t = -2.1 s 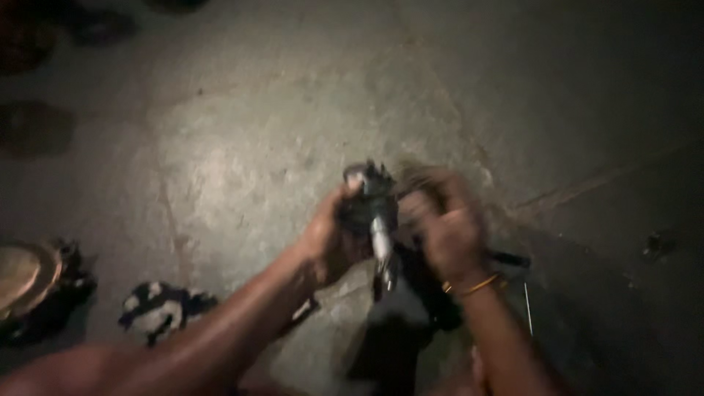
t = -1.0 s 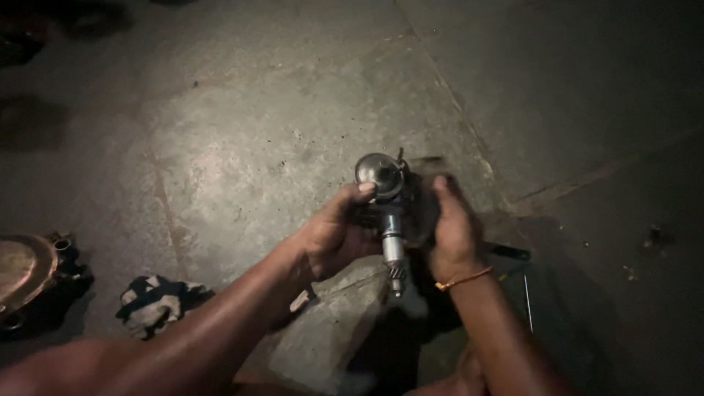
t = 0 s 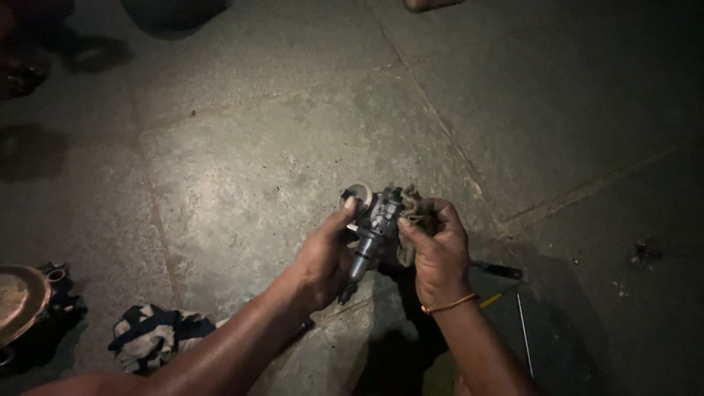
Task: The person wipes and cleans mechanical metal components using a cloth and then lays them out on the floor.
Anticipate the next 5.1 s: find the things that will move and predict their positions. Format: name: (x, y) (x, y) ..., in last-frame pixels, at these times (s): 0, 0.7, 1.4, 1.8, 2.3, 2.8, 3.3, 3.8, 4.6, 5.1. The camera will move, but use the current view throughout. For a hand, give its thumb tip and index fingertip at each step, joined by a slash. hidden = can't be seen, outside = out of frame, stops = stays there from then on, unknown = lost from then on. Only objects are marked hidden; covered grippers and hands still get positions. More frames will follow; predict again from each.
metal ignition distributor with geared shaft: (376, 225) (358, 218) (350, 219) (350, 205) (371, 219) (374, 218) (366, 213) (358, 201) (365, 226) (364, 220)
dirty brown wiping rag: (415, 218) (385, 213) (366, 216) (378, 225) (411, 224) (405, 217) (396, 212) (371, 234) (393, 212) (391, 217)
left hand: (350, 202)/(376, 212) (334, 192)/(361, 217) (333, 191)/(372, 198) (313, 177)/(357, 203) (338, 190)/(380, 224) (364, 202)/(388, 226) (344, 202)/(382, 215) (333, 205)/(364, 212) (356, 211)/(376, 244) (373, 227)/(375, 242)
right hand: (403, 221)/(420, 206) (400, 238)/(389, 195) (390, 249)/(367, 209) (401, 258)/(386, 230) (370, 238)/(375, 210) (380, 242)/(401, 195) (377, 235)/(397, 195) (363, 256)/(369, 227) (414, 248)/(382, 211) (399, 238)/(388, 212)

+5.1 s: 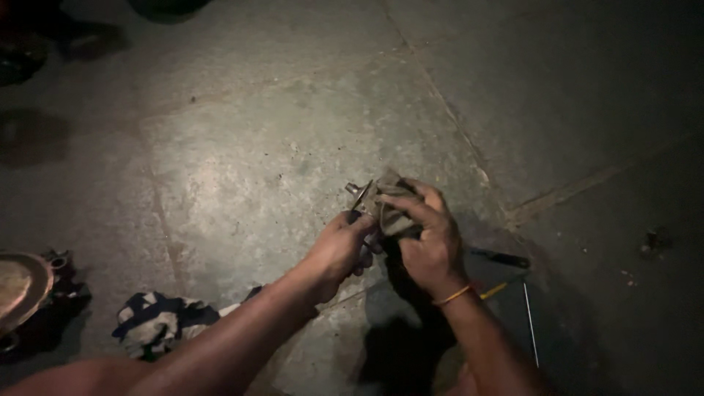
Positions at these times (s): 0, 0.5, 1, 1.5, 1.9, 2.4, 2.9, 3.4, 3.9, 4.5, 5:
metal ignition distributor with geared shaft: (366, 207) (384, 218) (373, 218) (386, 216) (376, 209) (389, 208) (376, 215) (378, 234) (377, 207) (379, 225) (369, 232)
dirty brown wiping rag: (394, 204) (413, 195) (394, 205) (422, 193) (415, 210) (436, 201) (413, 206) (394, 203) (450, 197) (431, 229) (394, 224)
left hand: (375, 214)/(377, 229) (386, 232)/(379, 239) (386, 235)/(374, 207) (385, 243)/(360, 201) (378, 227)/(369, 211) (382, 238)/(363, 199) (387, 236)/(362, 190) (390, 242)/(371, 193) (356, 230)/(350, 175) (344, 242)/(354, 188) (349, 248)/(347, 189)
right hand: (402, 225)/(391, 199) (417, 203)/(429, 191) (393, 215)/(399, 190) (433, 199)/(445, 186) (419, 202)/(425, 184) (444, 187)/(445, 186) (412, 215)/(421, 199) (402, 204)/(403, 179) (443, 190)/(433, 185) (462, 189)/(444, 205) (389, 219)/(392, 197)

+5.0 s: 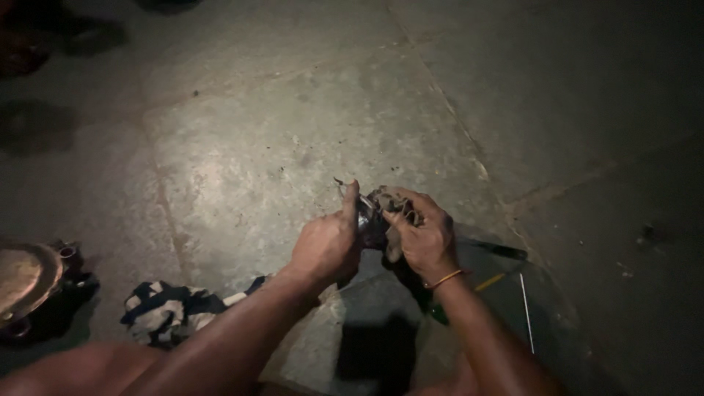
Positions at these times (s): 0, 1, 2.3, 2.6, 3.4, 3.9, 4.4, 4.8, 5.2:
metal ignition distributor with geared shaft: (370, 223) (356, 216) (353, 213) (350, 208) (361, 213) (361, 217) (364, 209) (365, 208) (361, 203)
dirty brown wiping rag: (395, 215) (381, 207) (380, 187) (373, 189) (384, 188) (385, 213) (386, 224) (382, 225) (379, 216)
left hand: (350, 239)/(348, 180) (364, 236)/(343, 214) (360, 229)/(345, 205) (356, 223)/(344, 213) (368, 232)/(346, 212) (366, 234)/(344, 200) (359, 231)/(341, 216) (357, 234)/(341, 213) (356, 227)/(342, 212)
right hand: (389, 210)/(393, 188) (393, 224)/(389, 181) (378, 230)/(379, 191) (372, 244)/(362, 204) (388, 223)/(389, 192) (404, 203)/(410, 207) (404, 213)/(399, 196) (396, 216)/(395, 207) (374, 220)/(393, 201)

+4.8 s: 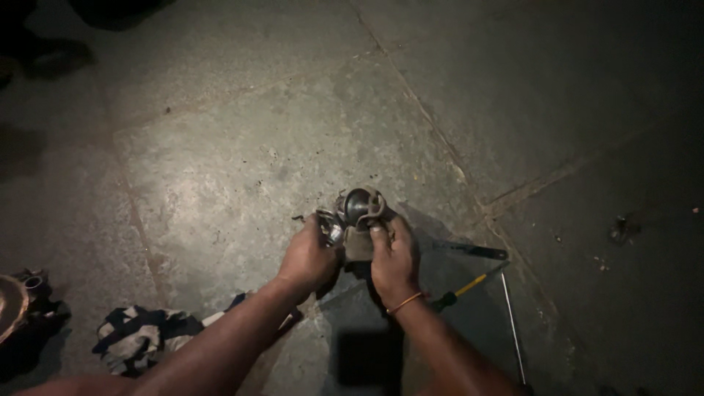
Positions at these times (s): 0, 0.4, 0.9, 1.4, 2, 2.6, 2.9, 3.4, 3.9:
dirty brown wiping rag: (363, 235) (359, 227) (366, 241) (428, 209) (390, 224) (362, 218) (375, 228) (375, 202) (381, 209)
left hand: (339, 246)/(323, 226) (338, 239)/(324, 225) (340, 248)/(324, 223) (344, 242)/(320, 217) (343, 246)/(329, 219) (339, 225)/(344, 232) (341, 230)/(342, 230) (346, 232)/(329, 215) (344, 231)/(333, 223)
right hand: (376, 226)/(375, 218) (354, 231)/(372, 211) (386, 222)/(389, 214) (453, 190)/(446, 188) (401, 208)/(404, 208) (370, 244)/(365, 202) (390, 235)/(384, 230) (395, 223)/(380, 195) (368, 233)/(376, 208)

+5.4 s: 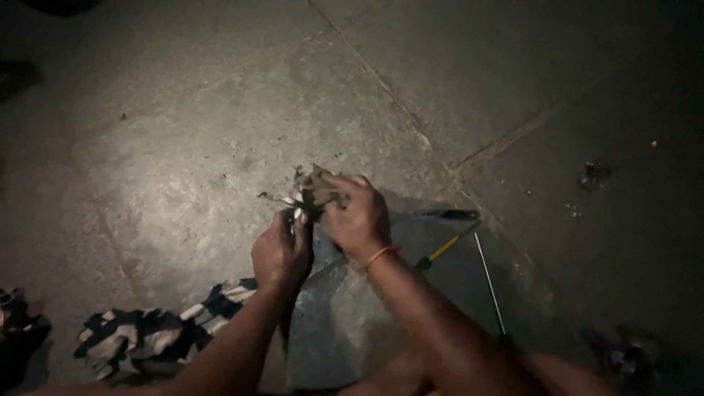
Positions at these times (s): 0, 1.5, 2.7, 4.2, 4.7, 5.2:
metal ignition distributor with geared shaft: (299, 205) (292, 207) (290, 199) (317, 204) (305, 211) (317, 206)
dirty brown wiping rag: (324, 189) (298, 176) (328, 175) (354, 201) (303, 183) (339, 165)
left hand: (303, 216)/(294, 215) (303, 222)/(294, 212) (309, 224)/(301, 218) (315, 226)/(300, 220) stops
right hand: (337, 198)/(330, 178) (306, 193)/(306, 190) (291, 211)/(290, 191) (379, 189)/(377, 193) (309, 197)/(301, 180) (350, 139)/(350, 140)

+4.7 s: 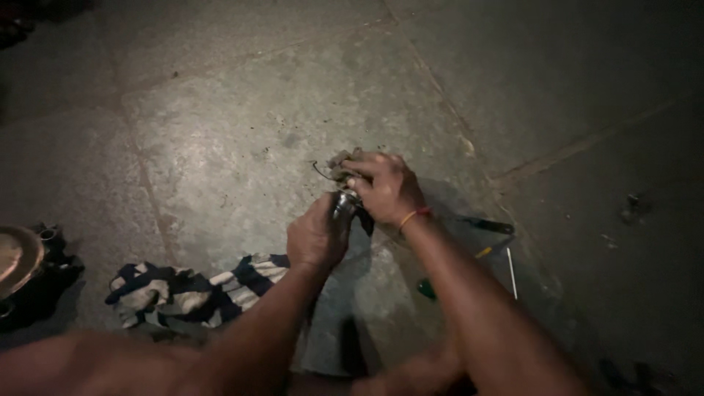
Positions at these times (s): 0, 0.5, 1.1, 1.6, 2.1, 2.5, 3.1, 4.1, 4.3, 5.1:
metal ignition distributor with geared shaft: (345, 195) (358, 192) (358, 196) (364, 197) stops
dirty brown wiping rag: (348, 166) (383, 154) (386, 195) (397, 188) (455, 180) (425, 188) (435, 200) (425, 188) (417, 192) (423, 191)
right hand: (352, 181)/(346, 163) (400, 130)/(399, 131) (386, 201)/(392, 187) (402, 197)/(406, 179) (478, 154)/(469, 151) (446, 184)/(445, 178) (456, 208)/(457, 183) (380, 202)/(389, 198) (383, 222)/(385, 214) (384, 203)/(394, 189)

